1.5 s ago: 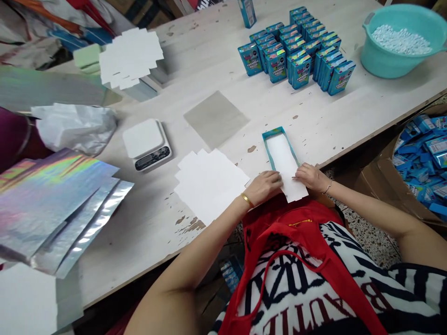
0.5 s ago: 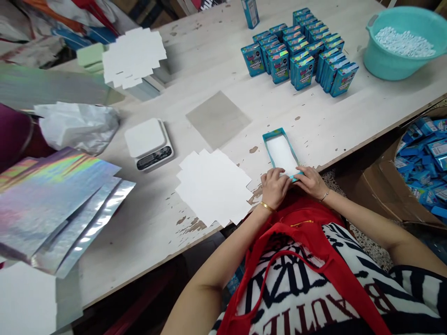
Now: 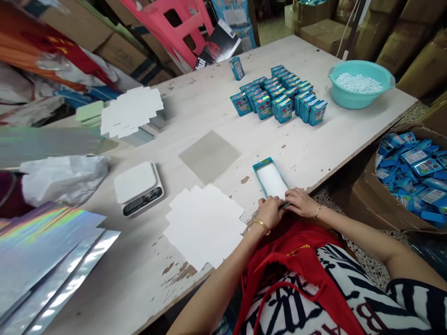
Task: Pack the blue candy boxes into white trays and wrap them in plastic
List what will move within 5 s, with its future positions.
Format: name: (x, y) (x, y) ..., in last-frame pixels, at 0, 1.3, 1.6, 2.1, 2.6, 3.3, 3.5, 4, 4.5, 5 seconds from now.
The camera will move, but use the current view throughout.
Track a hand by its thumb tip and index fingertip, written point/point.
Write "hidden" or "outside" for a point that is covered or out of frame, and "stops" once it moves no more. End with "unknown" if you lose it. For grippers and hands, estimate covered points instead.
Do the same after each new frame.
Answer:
teal and white cardboard tray: (271, 181) (323, 154) (323, 154) (313, 160) (311, 157) (312, 157) (311, 158) (298, 160) (281, 165) (285, 162)
bunch of blue candy boxes: (314, 110) (317, 111) (317, 113) (313, 143) (280, 146) stops
bunch of blue candy boxes: (282, 109) (282, 109) (282, 109) (282, 109) (282, 109) (267, 113) (269, 112) (265, 121) (280, 167) (288, 171)
left hand: (286, 207)/(285, 209) (321, 120)/(316, 103) (319, 123)/(319, 100) (312, 150)/(318, 121) (303, 120)/(297, 94) (272, 120)/(260, 97) (273, 122)/(264, 103) (268, 128)/(253, 100) (279, 186)/(263, 147) (289, 187)/(293, 160)
right hand: (285, 208)/(286, 204) (330, 165)/(330, 155) (330, 164)/(330, 154) (320, 165)/(319, 155) (321, 164)/(317, 155) (320, 163)/(317, 158) (320, 163)/(317, 158) (310, 166)/(306, 159) (295, 171)/(292, 163) (298, 172)/(292, 161)

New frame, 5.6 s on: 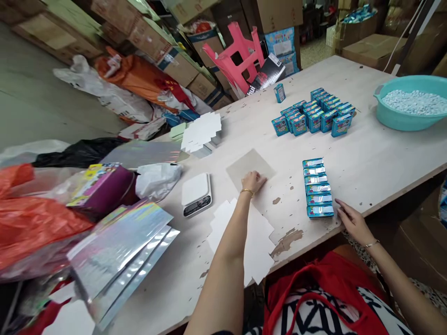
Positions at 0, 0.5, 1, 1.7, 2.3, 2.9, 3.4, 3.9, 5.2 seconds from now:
teal and white cardboard tray: (318, 192) (318, 192) (318, 192) (318, 192) (318, 192) (318, 192) (320, 190) (301, 203) (298, 252)
bunch of blue candy boxes: (314, 171) (314, 171) (314, 171) (314, 171) (314, 171) (314, 171) (315, 171) (295, 182) (302, 226)
bunch of blue candy boxes: (319, 201) (319, 201) (319, 201) (319, 201) (319, 201) (319, 201) (324, 199) (300, 217) (296, 273)
clear plastic bag: (250, 169) (248, 170) (254, 181) outside (353, 203) (368, 181) (351, 183) (345, 184) (311, 193)
left hand: (267, 177)/(262, 177) (261, 175)/(259, 176) (258, 171)/(258, 177) (403, 205)/(392, 189) (361, 226)/(375, 225) (365, 203)/(370, 195) unknown
right hand: (340, 210)/(336, 199) (347, 214)/(343, 206) (312, 225)/(313, 202) (422, 214)/(415, 203) (365, 206)/(361, 209) (388, 191)/(381, 190) (335, 201)/(330, 197) (320, 201)/(313, 198) (311, 207)/(304, 207)

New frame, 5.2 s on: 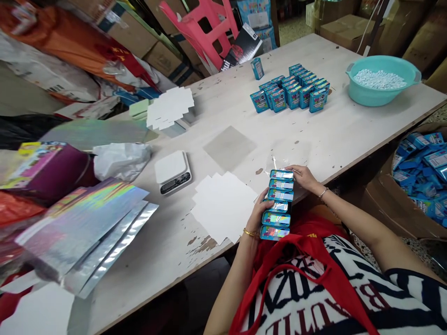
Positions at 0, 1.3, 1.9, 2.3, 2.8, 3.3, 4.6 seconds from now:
teal and white cardboard tray: (278, 207) (283, 202) (278, 203) (278, 203) (278, 203) (278, 203) (268, 200)
bunch of blue candy boxes: (281, 185) (285, 182) (281, 183) (281, 183) (281, 183) (281, 183) (252, 189)
bunch of blue candy boxes: (276, 221) (280, 216) (275, 216) (275, 216) (275, 216) (275, 216) (282, 202)
clear plastic bag: (288, 158) (285, 158) (285, 154) (285, 151) (284, 147) (286, 152) (267, 199)
left hand: (273, 203)/(272, 188) (278, 197)/(275, 182) (273, 170)/(274, 171) (272, 166)/(271, 172) (270, 169)/(266, 179) (270, 176)/(269, 184) (288, 227)/(287, 232)
right hand: (289, 171)/(283, 172) (292, 168)/(285, 167) (296, 172)/(291, 167) (299, 170)/(299, 174) (295, 173)/(295, 179) (298, 182)/(301, 184) (301, 198)/(306, 204)

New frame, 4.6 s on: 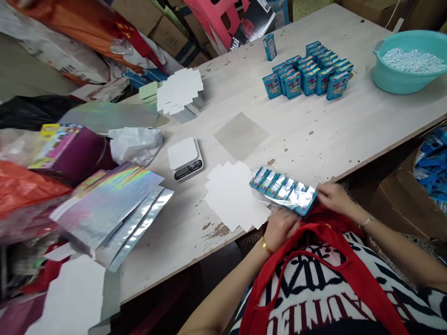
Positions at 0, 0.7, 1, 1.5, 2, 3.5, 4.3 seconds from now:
teal and white cardboard tray: (283, 194) (294, 177) (292, 176) (293, 179) (296, 177) (303, 170) (301, 170)
bunch of blue candy boxes: (267, 181) (308, 169) (308, 167) (310, 170) (312, 169) (318, 161) (317, 161)
bunch of blue candy boxes: (298, 196) (277, 176) (277, 176) (277, 179) (281, 178) (288, 171) (286, 171)
clear plastic bag: (281, 193) (291, 174) (288, 173) (289, 176) (294, 174) (301, 168) (298, 167)
left hand: (302, 222)/(300, 226) (259, 181)/(261, 189) (252, 186)/(253, 192) (247, 184)/(253, 193) (267, 186)/(269, 182) (271, 177)/(275, 175) (274, 179)/(274, 176)
right hand: (316, 193)/(321, 199) (319, 172)/(329, 179) (323, 172)/(327, 180) (323, 181)/(327, 189) (328, 167)/(334, 174) (339, 164)/(337, 172) (333, 162)/(338, 171)

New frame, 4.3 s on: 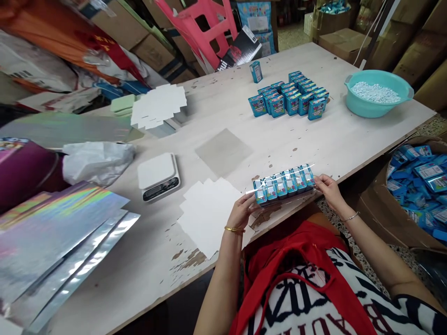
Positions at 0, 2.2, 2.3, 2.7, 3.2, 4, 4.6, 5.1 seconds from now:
teal and white cardboard tray: (284, 187) outside outside outside hidden hidden hidden hidden
bunch of blue candy boxes: (299, 178) outside (201, 328) (194, 329) hidden hidden hidden hidden
bunch of blue candy boxes: (270, 188) outside outside outside hidden hidden hidden hidden
clear plastic bag: (282, 183) outside outside outside hidden hidden hidden hidden
white die-cut tray blank: (210, 214) (210, 214) (210, 214) (210, 214) (210, 214) (241, 210) (243, 204) (238, 205)
right hand: (314, 178)/(320, 186) outside outside outside (222, 242)/(223, 238) (270, 233)/(258, 230) (270, 219)/(267, 221) (257, 225)/(256, 226)

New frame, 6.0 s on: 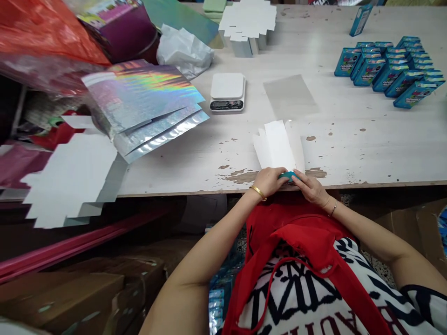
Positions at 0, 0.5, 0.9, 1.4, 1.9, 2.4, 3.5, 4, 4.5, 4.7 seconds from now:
white die-cut tray blank: (279, 152) (281, 150) (279, 151) (276, 150) (277, 152) (288, 173) (291, 178) (290, 178) (291, 180) (296, 177)
left hand: (287, 178)/(286, 176) (287, 190)/(267, 171) (282, 184)/(282, 165) (284, 182)/(284, 182) (293, 185)/(292, 185) (293, 147)/(294, 148) (293, 157)/(294, 160) (287, 159)/(291, 161) (288, 158)/(290, 161) (289, 155)/(291, 157)
right hand: (300, 186)/(288, 177) (296, 186)/(285, 176) (288, 181)/(288, 183) (289, 180)/(288, 182) (301, 166)/(303, 153) (316, 167)/(308, 154) (314, 164)/(309, 164) (312, 163)/(307, 162) (312, 163)/(307, 162) (315, 158)/(309, 159)

